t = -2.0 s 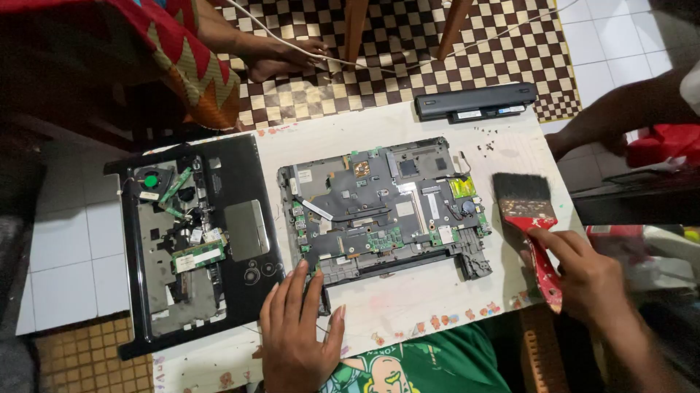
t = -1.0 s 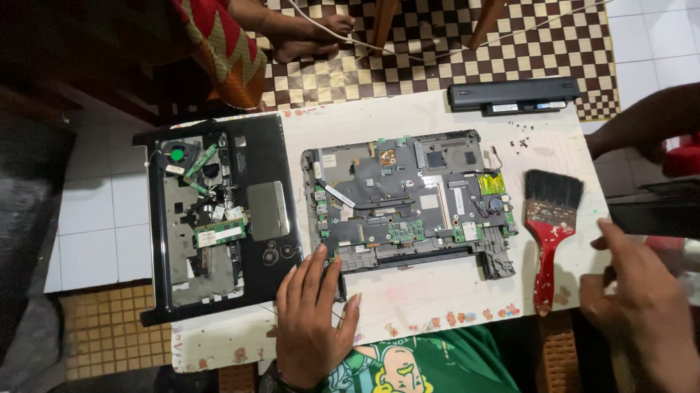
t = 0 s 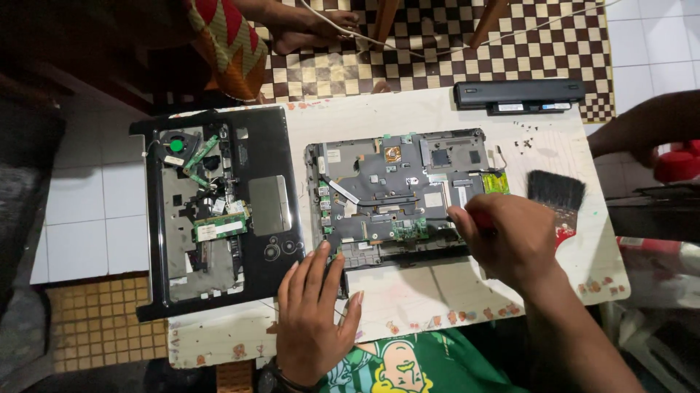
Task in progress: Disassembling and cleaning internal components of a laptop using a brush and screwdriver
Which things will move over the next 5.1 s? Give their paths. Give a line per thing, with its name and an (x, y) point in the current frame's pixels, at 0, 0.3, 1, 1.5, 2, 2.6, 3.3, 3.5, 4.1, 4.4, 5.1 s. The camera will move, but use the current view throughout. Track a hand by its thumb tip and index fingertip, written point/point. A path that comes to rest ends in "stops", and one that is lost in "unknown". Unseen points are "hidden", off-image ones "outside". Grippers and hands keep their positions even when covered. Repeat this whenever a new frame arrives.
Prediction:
red-handled screwdriver: (468, 219) (458, 209) (451, 207) (448, 206) (449, 205) (440, 196) (424, 190) (423, 191) (409, 190) (405, 189) (403, 190)
right hand: (452, 212)/(467, 213) (447, 206)/(462, 203) (440, 208)/(452, 202) (447, 216)/(452, 205) (444, 215)/(450, 203) (444, 207)/(443, 196) (424, 201)/(426, 188) (423, 203)/(422, 190) (415, 197)/(406, 185) (415, 196)/(401, 185) (419, 193)/(406, 189)

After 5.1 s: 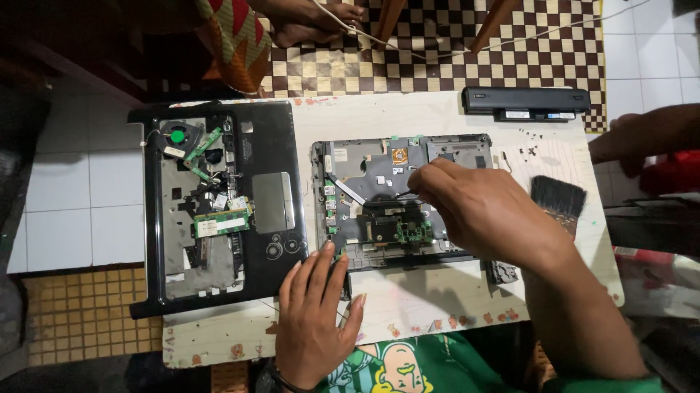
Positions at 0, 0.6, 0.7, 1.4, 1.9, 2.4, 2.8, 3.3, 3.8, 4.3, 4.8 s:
red-handled screwdriver: (416, 192) (417, 191) (417, 190) (396, 209) (389, 211) (384, 215) (377, 217) (372, 218) (375, 215) (360, 200) (353, 202)
right hand: (431, 196)/(419, 191) (432, 193)/(424, 191) (429, 193)/(424, 190) (411, 218)/(404, 210) (405, 218)/(401, 211) (414, 224)/(396, 220) (412, 226)/(380, 213) (419, 235)/(389, 228) (429, 228)/(403, 225) (396, 207)/(370, 200) (369, 209)/(366, 204)

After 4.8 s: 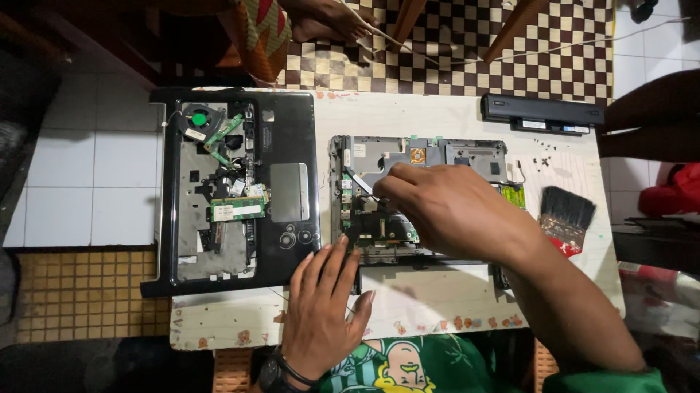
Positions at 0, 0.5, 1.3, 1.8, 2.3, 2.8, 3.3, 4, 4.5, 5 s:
red-handled screwdriver: (374, 195) (360, 191) (360, 197) stops
right hand: (390, 204)/(386, 199) (401, 197)/(379, 203) (403, 198)/(381, 197) (400, 193)/(384, 198) (397, 195)/(382, 197) (399, 195)/(381, 198) (394, 196)/(379, 197) stops

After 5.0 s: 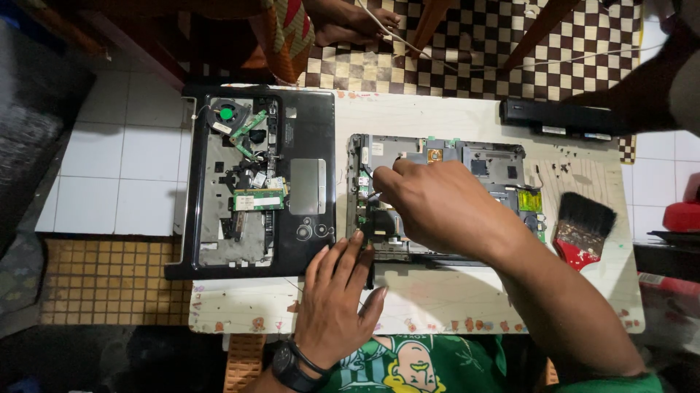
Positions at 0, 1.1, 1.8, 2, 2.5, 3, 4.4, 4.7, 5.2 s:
red-handled screwdriver: (376, 194) (376, 193) hidden hidden hidden hidden (545, 181) (675, 199) (658, 173)
right hand: (410, 195)/(395, 192) (405, 188)/(398, 193) (410, 192)/(379, 178) (399, 197)/(379, 188) (413, 191)/(375, 172) (420, 190)/(379, 173) (548, 208)/(547, 170) (678, 192)/(662, 217) (683, 149)/(673, 171)

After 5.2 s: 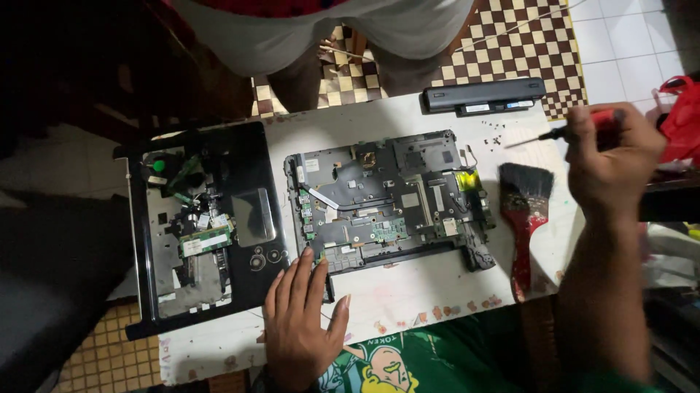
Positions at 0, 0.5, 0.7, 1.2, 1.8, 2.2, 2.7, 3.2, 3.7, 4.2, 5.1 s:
red-handled screwdriver: (569, 131) (537, 130) (532, 131) (529, 133) (534, 138) (536, 141) (541, 147) (543, 157) stops
right hand: (581, 105)/(581, 126) (540, 117)/(546, 124) (534, 118)/(540, 124) (529, 121)/(537, 125) (533, 124)/(541, 132) (535, 126)/(544, 136) (542, 131)/(550, 139) (538, 157)/(547, 149) (548, 162)/(551, 151) (549, 165)/(552, 155) (552, 167)/(549, 155)

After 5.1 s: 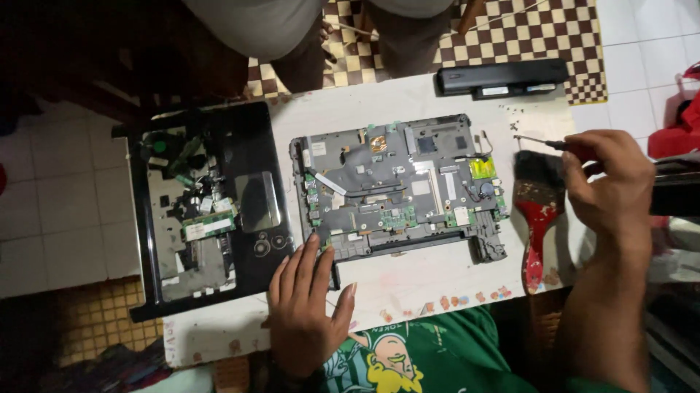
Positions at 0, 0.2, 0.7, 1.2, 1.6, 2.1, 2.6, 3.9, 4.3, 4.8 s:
left hand: (352, 284)/(333, 249) (353, 284)/(332, 249) (353, 284)/(334, 249) (353, 287)/(333, 249) (353, 285)/(333, 249) (355, 288)/(334, 250) (353, 287)/(333, 249) (350, 288)/(332, 251) (348, 285)/(331, 250) (392, 225)/(371, 195)
right hand: (570, 155)/(568, 142) (575, 157)/(570, 140) (584, 159)/(577, 140) (576, 154)/(573, 140) (572, 162)/(565, 144) (574, 167)/(566, 151) (566, 162)/(565, 152) (584, 144)/(573, 143) (592, 142)/(576, 145) (593, 137)/(575, 142)

